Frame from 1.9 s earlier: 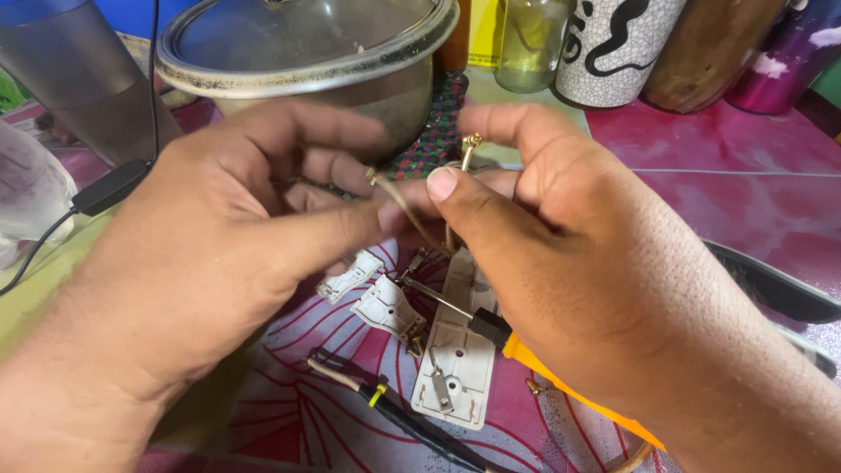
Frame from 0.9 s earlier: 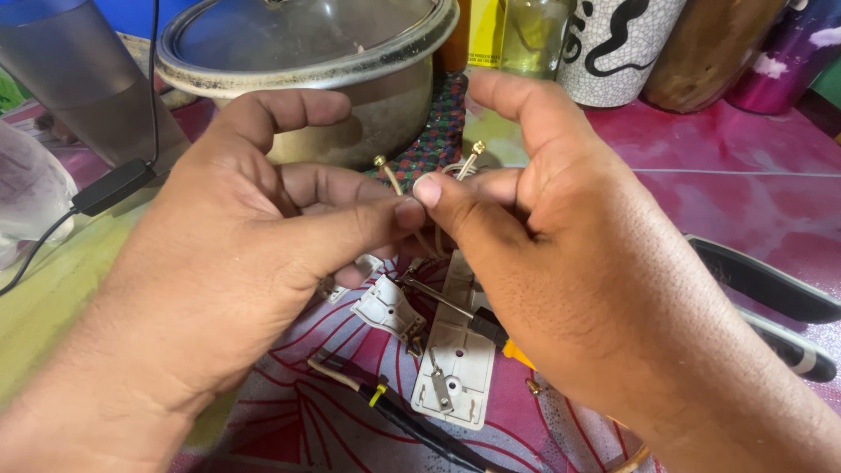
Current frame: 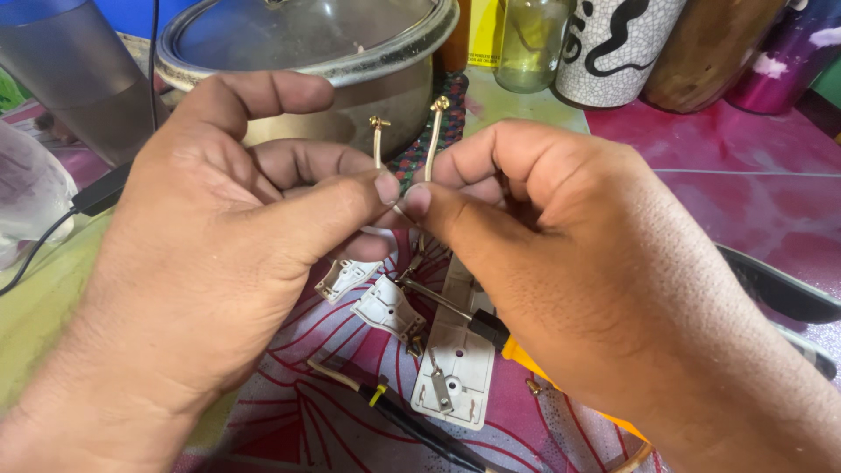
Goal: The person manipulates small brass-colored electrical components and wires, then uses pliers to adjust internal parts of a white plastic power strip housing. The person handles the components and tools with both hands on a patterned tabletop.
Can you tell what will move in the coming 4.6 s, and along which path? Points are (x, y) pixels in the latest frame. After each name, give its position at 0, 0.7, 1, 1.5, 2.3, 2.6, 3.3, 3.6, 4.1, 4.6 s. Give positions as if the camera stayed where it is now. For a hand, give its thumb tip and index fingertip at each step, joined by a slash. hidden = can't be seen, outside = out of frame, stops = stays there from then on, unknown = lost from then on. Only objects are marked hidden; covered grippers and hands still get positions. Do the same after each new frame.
beige two-core wire with brass screws: (419, 231) (436, 239) (436, 262) (433, 258) (438, 265) (436, 276) (432, 283) stops
left hand: (364, 182)/(324, 95) (365, 213)/(318, 104) (365, 211)/(316, 104) (368, 217)/(322, 107) (371, 215)/(331, 114) (370, 219)/(333, 113) (374, 234)/(335, 113) (369, 236)/(383, 191) (368, 236)/(381, 203) (381, 228)/(387, 176)
right hand: (437, 213)/(434, 215) (456, 182)/(447, 198) (452, 226)/(465, 234) (450, 211)/(443, 215) (458, 200)/(463, 212) (445, 216)/(445, 223) (453, 232)/(450, 236) (453, 235)/(446, 235) (454, 242)/(453, 247) (459, 237)/(448, 230)

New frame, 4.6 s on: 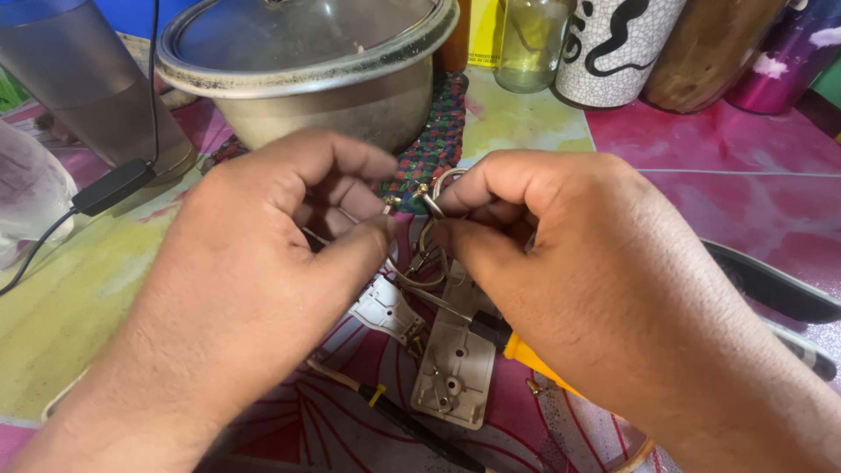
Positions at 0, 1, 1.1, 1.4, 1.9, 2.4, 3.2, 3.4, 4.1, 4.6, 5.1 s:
white power strip housing with springs: hidden (174, 382) (174, 382) (174, 382) (174, 382) (180, 345) (245, 302) (292, 289) (320, 281) (322, 284) (297, 279)
left hand: (382, 229)/(388, 177) (292, 223)/(297, 175) (295, 232)/(299, 177) (291, 235)/(293, 182) (288, 259)/(247, 192) (302, 269)/(267, 206) (339, 216)/(292, 177) (351, 197)/(309, 178) (346, 134)/(352, 178) (294, 126)/(333, 159) (160, 60)/(316, 133)
right hand: (460, 238)/(449, 231) (451, 234)/(448, 222) (451, 234)/(447, 222) (451, 235)/(450, 223) (451, 230)/(450, 223) (449, 232)/(452, 228) (451, 233)/(448, 219) (446, 236)/(435, 223) (442, 235)/(432, 240) (441, 235)/(441, 238) (444, 237)/(444, 237)

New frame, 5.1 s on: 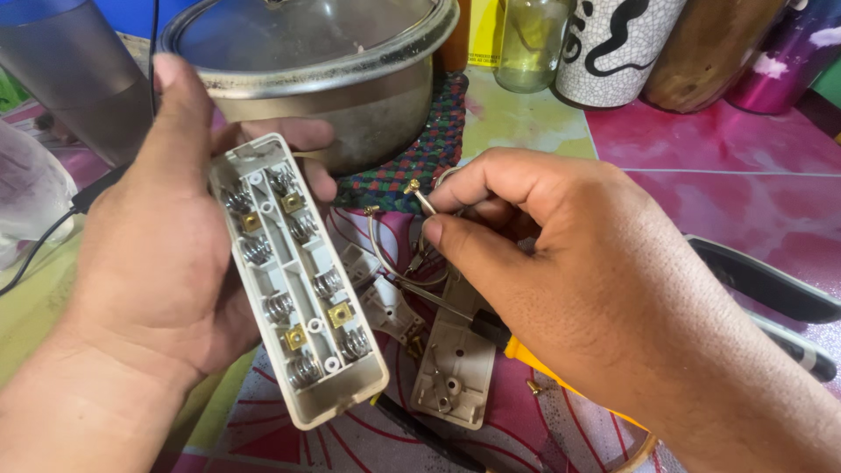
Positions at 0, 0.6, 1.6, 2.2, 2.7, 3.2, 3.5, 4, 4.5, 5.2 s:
beige two-core wire with brass screws: (423, 282) (424, 283) (424, 283) (424, 282) (423, 282) (423, 283) (418, 282) hidden hidden (427, 254)
white power strip housing with springs: (297, 279) (308, 283) (316, 292) (262, 286) (263, 286) (253, 295) (242, 315) (240, 370) (285, 292) (327, 141)
left hand: (164, 63)/(317, 135) (147, 56)/(335, 149) (184, 83)/(341, 168) (187, 102)/(303, 178) (185, 99)/(314, 172) (149, 80)/(305, 207) (173, 63)/(330, 226) (285, 83)/(360, 258) (251, 46)/(403, 209) (354, 190)/(385, 114)
right hand: (443, 238)/(443, 238) (436, 240)/(436, 242) (436, 240)/(436, 250) (436, 245)/(436, 255) (436, 243)/(436, 253) (432, 244)/(433, 254) (414, 242)/(417, 241) (347, 273)/(359, 268) (441, 210)/(454, 234) (485, 203)/(488, 210)

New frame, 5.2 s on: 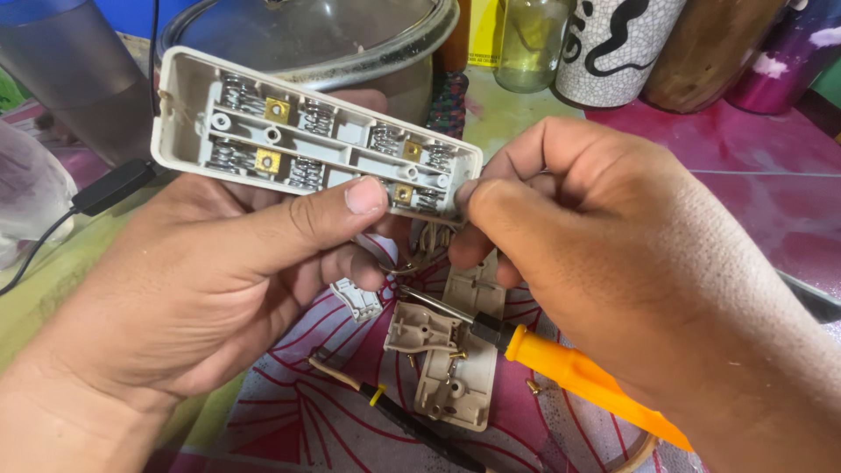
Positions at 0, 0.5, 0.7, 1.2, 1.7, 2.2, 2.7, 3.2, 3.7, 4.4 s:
white power strip housing with springs: (322, 142) (247, 136) (247, 138) (241, 136) (221, 133) (177, 110) (199, 126) (188, 131) (182, 121) (224, 137)
black-handled needle-nose pliers: (812, 300) (812, 300) (558, 206) (578, 210) (518, 130) (485, 194) (492, 210) (513, 217) (533, 188) (518, 215)
left hand: (351, 191)/(382, 114) (345, 203)/(354, 111) (332, 208)/(347, 113) (327, 196)/(341, 103) (323, 185)/(332, 82) (292, 167)/(292, 57) (306, 180)/(314, 81) (311, 189)/(308, 85) (295, 189)/(315, 84) (312, 230)/(359, 127)
right hand: (483, 202)/(486, 209) (533, 177)/(548, 169) (549, 233)/(575, 197) (553, 230)/(592, 226) (519, 156)/(542, 161) (487, 258)/(510, 184) (505, 243)/(514, 249) (520, 255)/(538, 218) (542, 227)/(549, 226) (509, 194)/(517, 158)

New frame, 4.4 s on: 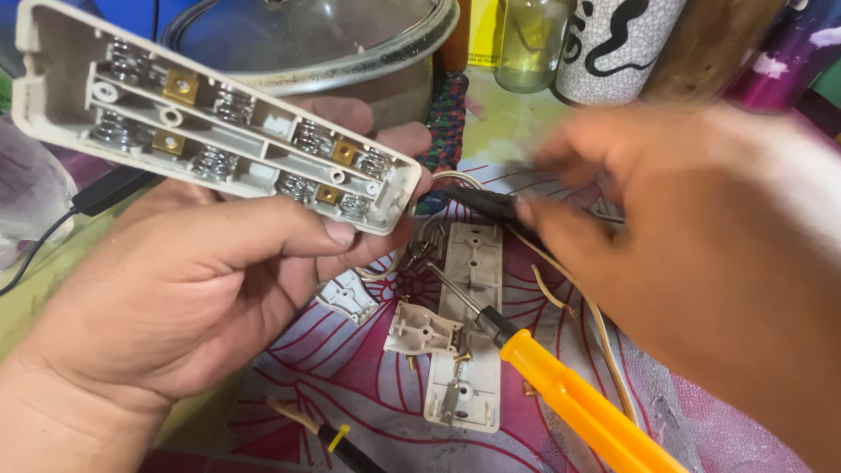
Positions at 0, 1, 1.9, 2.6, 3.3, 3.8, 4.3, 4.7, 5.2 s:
white power strip housing with springs: (226, 134) (364, 108) (324, 94) (350, 95) (350, 116) (316, 106) (262, 76) (238, 58) (190, 85)
black-handled needle-nose pliers: (519, 213) (745, 271) (745, 271) (745, 271) (608, 234) (557, 220) (488, 139) (489, 213) (489, 214)
left hand: (314, 228)/(360, 125) (368, 216)/(427, 171) (344, 187)/(395, 131) (356, 187)/(401, 164) (346, 198)/(399, 158) (344, 211)/(387, 143) (340, 188)/(345, 85) (318, 174)/(278, 41) (334, 168)/(315, 101)
right hand: (511, 193)/(518, 157) (423, 271)/(400, 245) (429, 245)/(422, 211) (418, 229)/(433, 224) (490, 219)/(505, 211) (536, 251)/(564, 211) (505, 169)/(533, 174) (460, 282)/(514, 208) (487, 247)/(505, 239)

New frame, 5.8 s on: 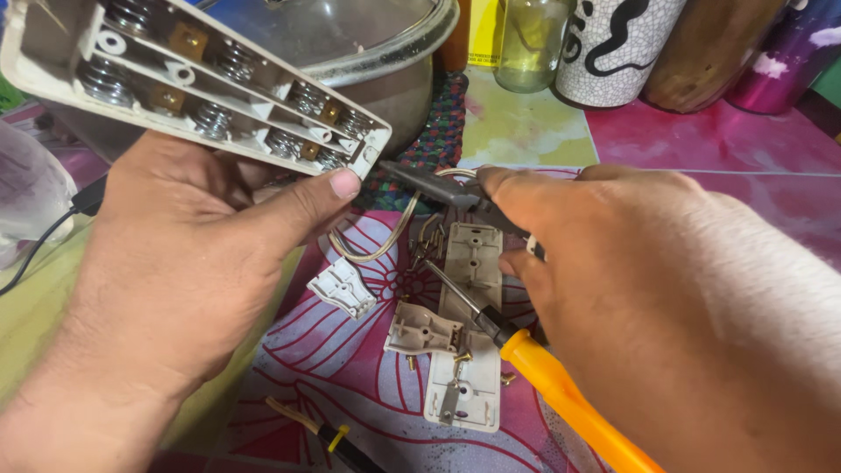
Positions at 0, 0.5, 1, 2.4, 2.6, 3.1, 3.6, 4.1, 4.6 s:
white power strip housing with springs: (213, 87) (232, 108) (254, 127) (236, 179) (240, 182) (232, 180) (218, 172) (204, 169) (186, 160)
black-handled needle-nose pliers: (489, 210) (487, 206) (481, 204) (478, 221) (477, 224) (477, 223) (479, 220) (482, 217) (486, 212)
left hand: (347, 182)/(330, 119) (363, 202)/(343, 149) (373, 217)/(352, 144) (375, 211)/(354, 138) (374, 214)/(355, 146) (375, 218)/(351, 155) (367, 218)/(343, 147) (363, 223)/(346, 145) (351, 219)/(341, 137)
right hand: (518, 264)/(501, 232) (507, 258)/(507, 247) (506, 292)/(517, 248) (489, 252)/(540, 268) (487, 254)/(534, 267) (485, 250)/(527, 267) (488, 259)/(521, 271) (499, 280)/(523, 272) (510, 290)/(525, 257)

